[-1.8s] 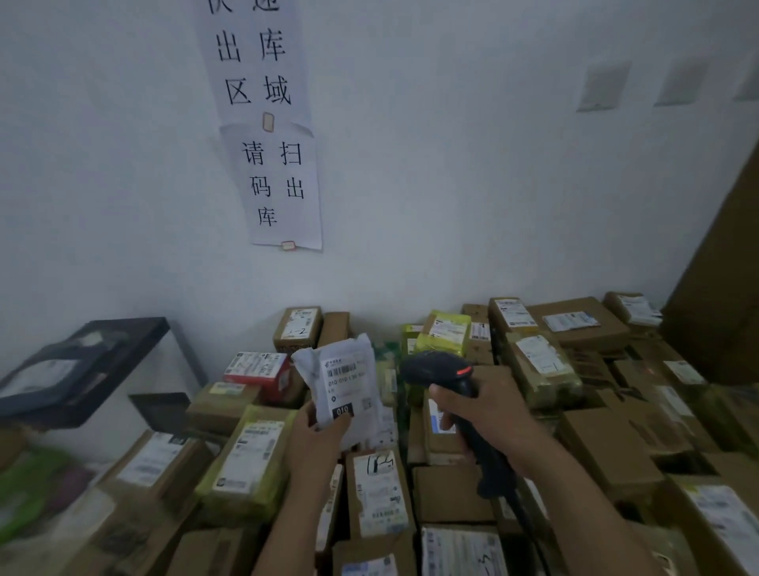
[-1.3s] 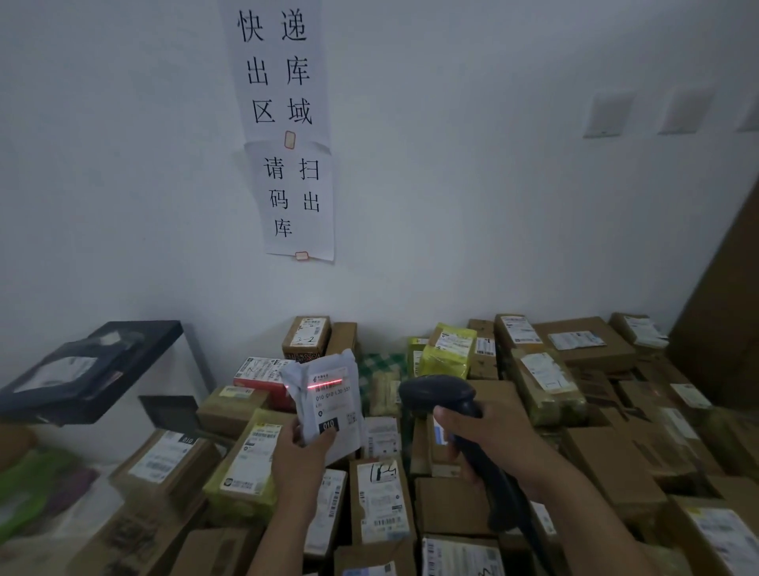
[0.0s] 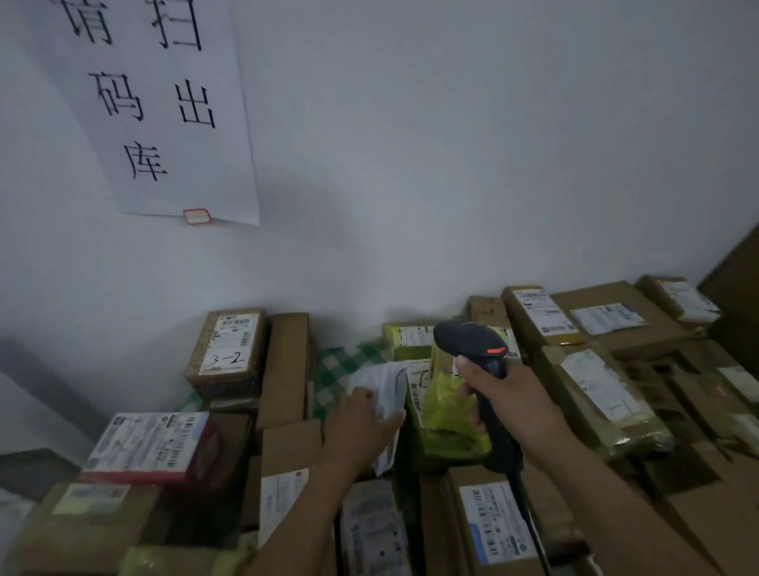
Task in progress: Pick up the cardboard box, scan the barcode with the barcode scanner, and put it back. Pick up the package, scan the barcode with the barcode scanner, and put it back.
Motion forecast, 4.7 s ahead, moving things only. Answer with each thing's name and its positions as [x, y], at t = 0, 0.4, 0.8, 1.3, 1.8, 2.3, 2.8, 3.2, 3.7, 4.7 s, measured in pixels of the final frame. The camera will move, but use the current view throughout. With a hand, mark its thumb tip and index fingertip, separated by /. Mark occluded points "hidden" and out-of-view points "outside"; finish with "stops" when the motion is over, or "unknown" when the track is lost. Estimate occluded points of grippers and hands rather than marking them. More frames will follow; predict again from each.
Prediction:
black barcode scanner: [484, 378] [479, 379] [477, 378] [508, 373] [514, 378] [469, 390] [477, 410] [474, 417] [464, 434] outside
white plastic mailer: [378, 406] [375, 388] [351, 334] [361, 348] [343, 366] stops
small yellow-taped box: [452, 394] [452, 394] [452, 394] [452, 394] [455, 359] [348, 333] [372, 331] [368, 344] stops
small tape-wrapped tan parcel: [372, 432] [372, 432] [372, 432] [372, 432] [372, 432] [372, 432] [372, 432] [379, 420] [364, 415] [362, 509]
left hand: [398, 410]/[378, 397] [388, 399]/[356, 372] [373, 349]/[337, 327] [392, 337]/[390, 343] [453, 368]/[435, 352] [359, 341]/[321, 318] [394, 356]/[366, 322] [394, 442]/[369, 398] [393, 445]/[336, 406] outside/[283, 463]
right hand: [457, 360]/[462, 385] [450, 361]/[458, 391] [452, 357]/[453, 375] [485, 352]/[483, 371] [494, 351]/[491, 368] [443, 371]/[445, 378] [449, 385]/[453, 403] [445, 392]/[448, 404] [434, 410]/[438, 425] outside

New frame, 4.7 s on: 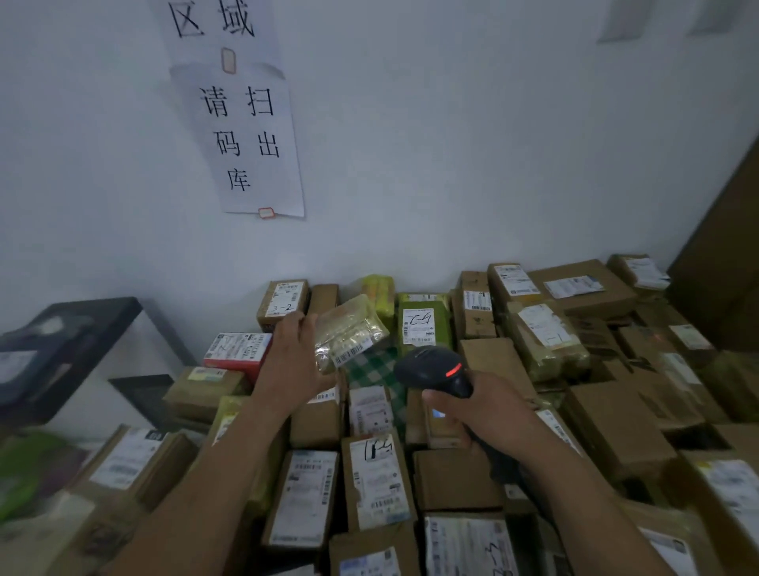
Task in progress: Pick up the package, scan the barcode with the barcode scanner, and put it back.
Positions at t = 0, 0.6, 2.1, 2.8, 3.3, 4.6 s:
black barcode scanner: [457, 399] [460, 418] [447, 358] [448, 387] [454, 404] [462, 495]
small tape-wrapped tan parcel: [347, 333] [342, 353] [372, 342] [380, 360] stops
small cardboard box with red-printed tape: [371, 411] [371, 411] [371, 411] [372, 406] [373, 400] [315, 469]
left hand: [338, 378]/[312, 320] [336, 394]/[308, 330] [391, 370]/[360, 348] [396, 419]/[356, 397] [401, 429]/[352, 410] [303, 487]/[281, 439]
right hand: [423, 393]/[441, 405] [426, 412]/[450, 433] [427, 349]/[434, 362] [426, 376]/[436, 397] [435, 394]/[444, 420] [429, 508]/[439, 499]

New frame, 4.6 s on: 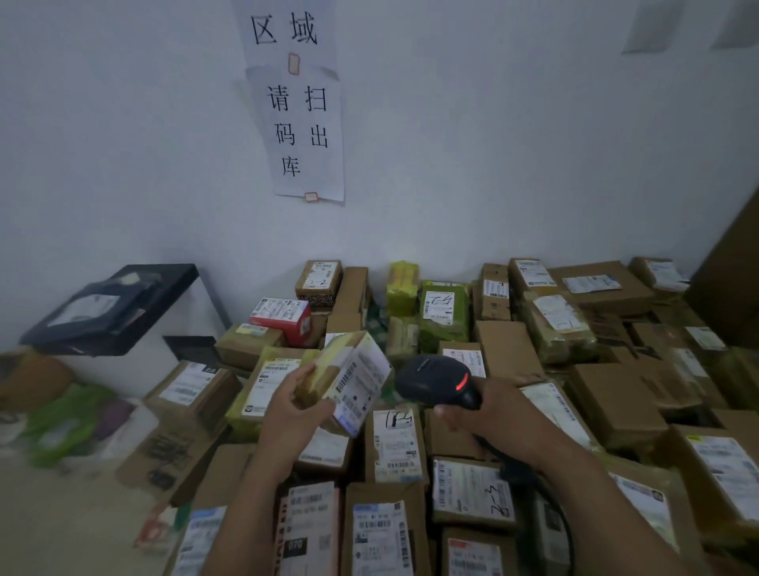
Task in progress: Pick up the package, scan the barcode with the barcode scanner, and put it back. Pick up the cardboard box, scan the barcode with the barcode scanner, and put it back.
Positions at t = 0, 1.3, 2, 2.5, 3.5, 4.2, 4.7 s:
black barcode scanner: [460, 404] [458, 353] [466, 340] [482, 349] [488, 399] [521, 438] [485, 435]
small cardboard box with red-printed tape: [345, 380] [394, 340] [396, 333] [398, 354] [400, 377] stops
cardboard box marked 1-2: [395, 445] [395, 445] [395, 445] [395, 445] [396, 437] [412, 406] [407, 406]
left hand: [334, 399]/[319, 362] [413, 373]/[366, 332] [397, 338]/[378, 329] [416, 375]/[389, 351] [416, 430]/[367, 407] [455, 435]/[367, 399] [409, 446]/[375, 404]
right hand: [433, 408]/[442, 408] [437, 340]/[437, 343] [452, 331]/[449, 329] [470, 337]/[468, 335] [467, 389]/[474, 413] [498, 426]/[493, 428] [460, 430]/[454, 424]

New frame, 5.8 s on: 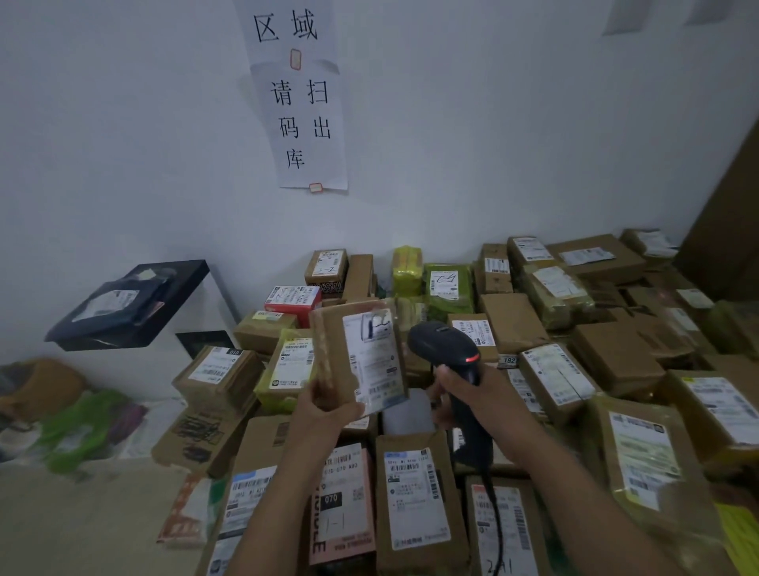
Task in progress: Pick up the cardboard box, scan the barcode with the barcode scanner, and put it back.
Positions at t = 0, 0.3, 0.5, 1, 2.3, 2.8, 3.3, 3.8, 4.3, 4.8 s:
black barcode scanner: [460, 380] [453, 393] [448, 403] [451, 406] [536, 419] [485, 458] [492, 400] [462, 415] [457, 412] [430, 428]
cardboard box marked 1-2: [359, 356] [291, 352] [281, 354] [304, 355] [519, 381] stops
cardboard box with blue-cornered label: [419, 501] [419, 501] [419, 501] [419, 501] [419, 501] [423, 487] [400, 416] [315, 408] [332, 415] [331, 464]
left hand: [370, 406]/[339, 381] [315, 396]/[270, 380] [308, 396]/[259, 380] [323, 399]/[277, 378] [428, 435]/[408, 421] [408, 488]/[408, 478] [407, 454]/[352, 414] [335, 443]/[262, 407] [327, 444]/[299, 429] [309, 473]/[294, 458]
right hand: [435, 371]/[434, 379] [427, 390]/[441, 410] [422, 398]/[434, 417] [426, 399]/[440, 420] [511, 406]/[516, 430] [459, 447]/[456, 453] [471, 387]/[467, 399] [435, 405]/[446, 427] [431, 400]/[439, 425] [405, 418]/[413, 440]

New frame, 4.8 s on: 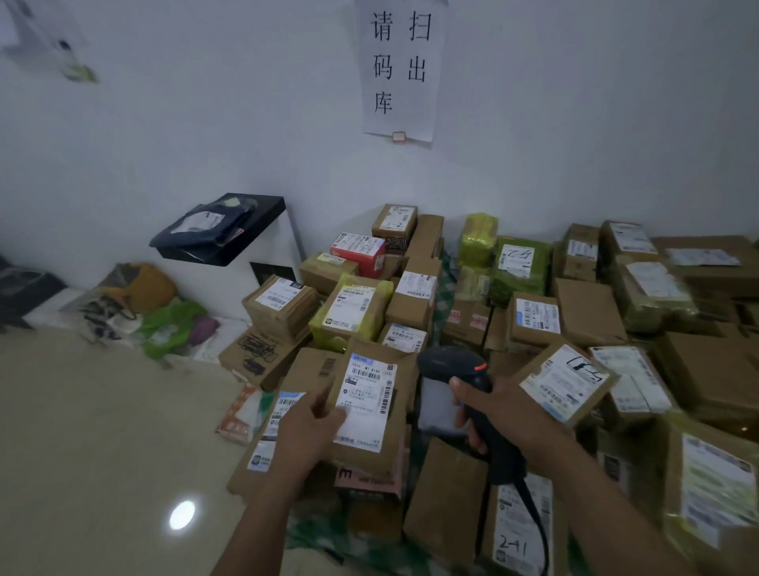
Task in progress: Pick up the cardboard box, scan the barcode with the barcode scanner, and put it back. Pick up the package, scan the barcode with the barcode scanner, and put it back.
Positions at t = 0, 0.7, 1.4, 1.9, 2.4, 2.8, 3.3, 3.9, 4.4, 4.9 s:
black barcode scanner: [472, 394] [567, 391] [575, 400] [572, 395] [582, 362] [569, 366] [581, 380] [565, 396] [568, 392] [596, 385]
cardboard box with blue-cornered label: [368, 404] [351, 406] stops
gray-white plastic mailer: [440, 406] [454, 386] [452, 388] [461, 370] [510, 326] [494, 350] [444, 347] [400, 318] [416, 320] [455, 356]
left hand: [346, 406]/[336, 390] [463, 411]/[440, 382] [471, 423]/[431, 401] [461, 395]/[429, 373] [496, 354]/[491, 339] [524, 376]/[483, 343] [441, 368]/[428, 358] [410, 351]/[385, 337] [423, 350]/[397, 335] [466, 378]/[436, 364]
right hand: [449, 378]/[452, 402] [544, 377]/[544, 405] [551, 386]/[553, 411] [549, 380]/[549, 401] [592, 338]/[552, 337] [572, 344]/[533, 346] [560, 360]/[545, 387] [541, 387]/[544, 415] [545, 384]/[546, 407] [570, 366]/[568, 385]

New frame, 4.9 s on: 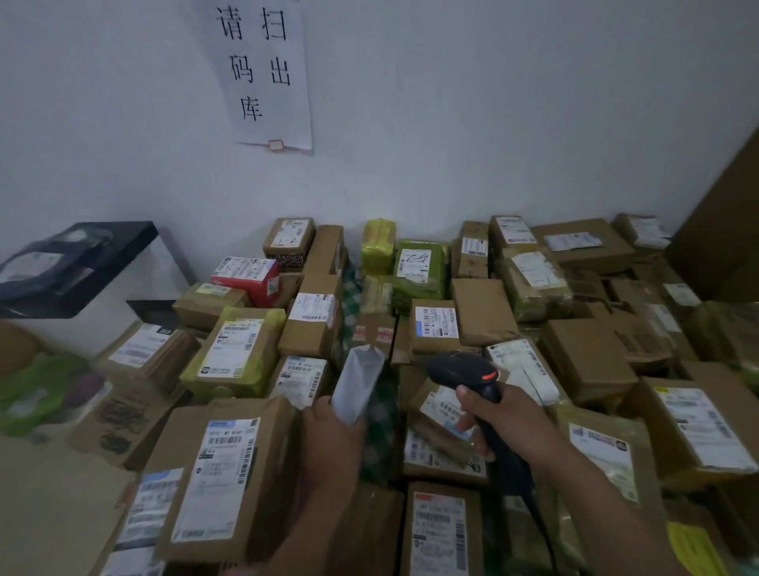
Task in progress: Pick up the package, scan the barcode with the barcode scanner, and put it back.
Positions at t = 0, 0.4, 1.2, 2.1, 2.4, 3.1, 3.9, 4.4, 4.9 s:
black barcode scanner: [482, 404] [475, 406] [511, 405] [455, 402] [461, 407] [445, 525] [460, 539] outside [401, 572]
cardboard box marked 1-2: [446, 407] [446, 407] [446, 407] [368, 391] [365, 391] [362, 395] [362, 395] hidden hidden
gray-white plastic mailer: [357, 382] [379, 409] [356, 403] hidden hidden [356, 446] [356, 446] hidden hidden
cardboard box marked 2-2: [370, 532] [370, 532] [370, 532] [370, 532] [370, 532] [363, 547] [386, 551] [314, 568] [249, 544]
left hand: [365, 409]/[334, 398] [383, 434]/[368, 408] [404, 392]/[388, 373] [351, 405]/[325, 400] [351, 407]/[343, 408] [386, 575]/[333, 525] outside/[361, 519] outside/[316, 558] [264, 570]/[257, 507]
right hand: [455, 387]/[457, 407] [450, 397]/[452, 415] [492, 387]/[487, 413] [433, 385]/[430, 392] [440, 393]/[437, 408] [418, 522]/[422, 520] [454, 514]/[420, 517] outside/[391, 536] [366, 568]/[376, 563]

